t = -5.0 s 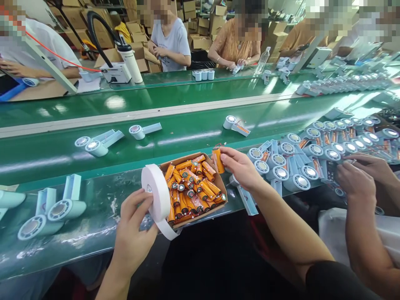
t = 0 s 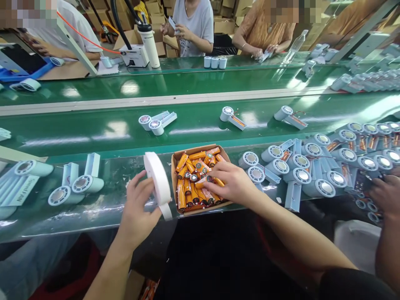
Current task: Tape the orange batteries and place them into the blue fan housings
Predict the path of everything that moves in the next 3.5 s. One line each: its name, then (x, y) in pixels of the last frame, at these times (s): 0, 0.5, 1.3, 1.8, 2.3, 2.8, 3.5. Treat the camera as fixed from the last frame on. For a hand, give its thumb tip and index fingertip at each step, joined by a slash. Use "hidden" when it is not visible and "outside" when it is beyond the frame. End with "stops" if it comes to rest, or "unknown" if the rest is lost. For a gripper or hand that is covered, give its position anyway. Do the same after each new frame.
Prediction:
white tape roll: (157, 178) (187, 189) (204, 209) (150, 181) (150, 181) (150, 181) hidden
blue fan housing: (161, 124) (161, 124) (161, 124) (161, 124) (210, 131) (214, 133) (214, 126)
orange battery: (217, 181) (218, 175) (283, 130) (299, 155) (312, 157) (228, 126) hidden
left hand: (162, 195)/(161, 183) (170, 198)/(189, 193) (193, 214)/(196, 204) (170, 141)/(168, 136) (200, 135)/(205, 135) (214, 136)/(212, 132) (223, 124)/(218, 121)
right hand: (204, 183)/(206, 181) (219, 181)/(215, 169) (295, 133)/(294, 130) (311, 151)/(323, 139) (329, 150)/(353, 133) (228, 124)/(227, 113) (217, 134)/(218, 132)

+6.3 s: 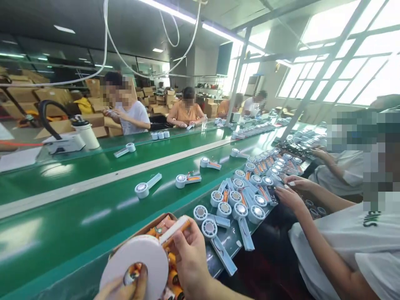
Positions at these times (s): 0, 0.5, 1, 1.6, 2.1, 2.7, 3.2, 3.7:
blue fan housing: (146, 187) (146, 187) (155, 184) (164, 197) (163, 197) (166, 188) (187, 178) (187, 178)
orange battery: (175, 232) (247, 201) (253, 217) (168, 190) (173, 187) (177, 184) (194, 179) (194, 179)
right hand: (172, 232)/(172, 224) (250, 196)/(245, 194) (251, 215)/(251, 202) (166, 195)/(165, 190) (164, 205)/(168, 199) (174, 186)/(175, 182) (142, 244)/(140, 234) outside

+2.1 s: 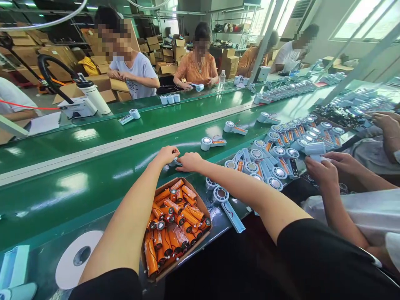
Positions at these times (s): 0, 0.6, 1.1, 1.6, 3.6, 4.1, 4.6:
white tape roll: (80, 257) (80, 257) (72, 271) (46, 290) (93, 288) stops
blue fan housing: (174, 163) (176, 154) (194, 149) stops
blue fan housing: outside outside outside outside (93, 215) (121, 193) (172, 168)
orange battery: (183, 153) (187, 152) (198, 155) stops
orange battery: hidden hidden hidden hidden hidden (222, 180) (172, 161)
left hand: (192, 158)/(190, 155) (175, 157)/(170, 153) (91, 287)/(81, 275) outside/(51, 290) (93, 215)/(98, 210) (119, 204)/(125, 191) (169, 172)/(171, 172)
right hand: (176, 169)/(179, 164) (185, 153)/(186, 149) (157, 201)/(154, 193) outside/(156, 272) unknown

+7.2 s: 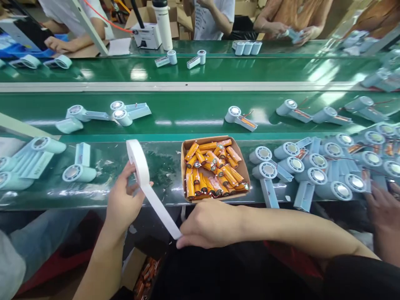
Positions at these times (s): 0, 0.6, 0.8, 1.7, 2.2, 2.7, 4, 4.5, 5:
white tape roll: (138, 165) (173, 170) (181, 170) (201, 174) (151, 161) (148, 159) stops
blue fan housing: (128, 114) (128, 114) (128, 114) (128, 114) (128, 114) (175, 107) (211, 115) (217, 119) (221, 122)
orange battery: hidden (219, 152) (218, 147) (243, 154) (336, 166) (329, 180) (213, 115) (221, 121) (226, 121)
left hand: (148, 183)/(141, 168) (166, 188)/(173, 178) (174, 187)/(181, 178) (200, 189)/(208, 176) (141, 170)/(151, 156) (175, 121)/(177, 119) (211, 118)/(208, 113) (217, 122)/(215, 117) unknown
right hand: (173, 254)/(191, 243) (218, 154)/(219, 150) (215, 151)/(218, 146) (242, 155)/(245, 145) (343, 154)/(345, 149) (333, 181)/(336, 170) (211, 125)/(212, 119) (216, 123)/(215, 124) (222, 124)/(220, 123)

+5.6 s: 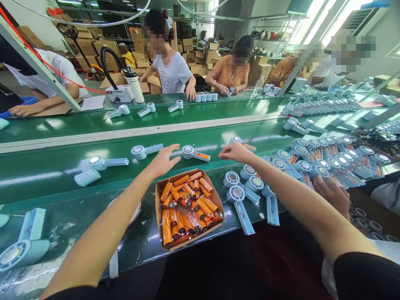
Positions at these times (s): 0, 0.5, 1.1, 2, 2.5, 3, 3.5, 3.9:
white tape roll: (127, 212) (124, 212) (123, 211) (111, 223) (124, 229) (140, 222) (151, 217) (158, 221)
blue fan housing: (194, 153) (199, 154) (196, 161) stops
orange battery: (201, 156) (205, 156) (213, 154) (223, 152) stops
orange battery: hidden hidden hidden hidden hidden hidden (181, 192) (205, 186)
left hand: (179, 158)/(179, 154) (118, 226)/(121, 219) (127, 231)/(122, 218) (131, 259)/(117, 221) (126, 250)/(130, 223) (141, 239)/(145, 221) (151, 235)/(156, 217) (153, 243)/(163, 228)
right hand: (219, 155)/(220, 158) (208, 158)/(211, 158) (194, 170)/(193, 166) (188, 210)/(187, 202) (190, 202)/(192, 203) (173, 187)/(170, 188) (181, 199)/(177, 195) (200, 199)/(187, 168)

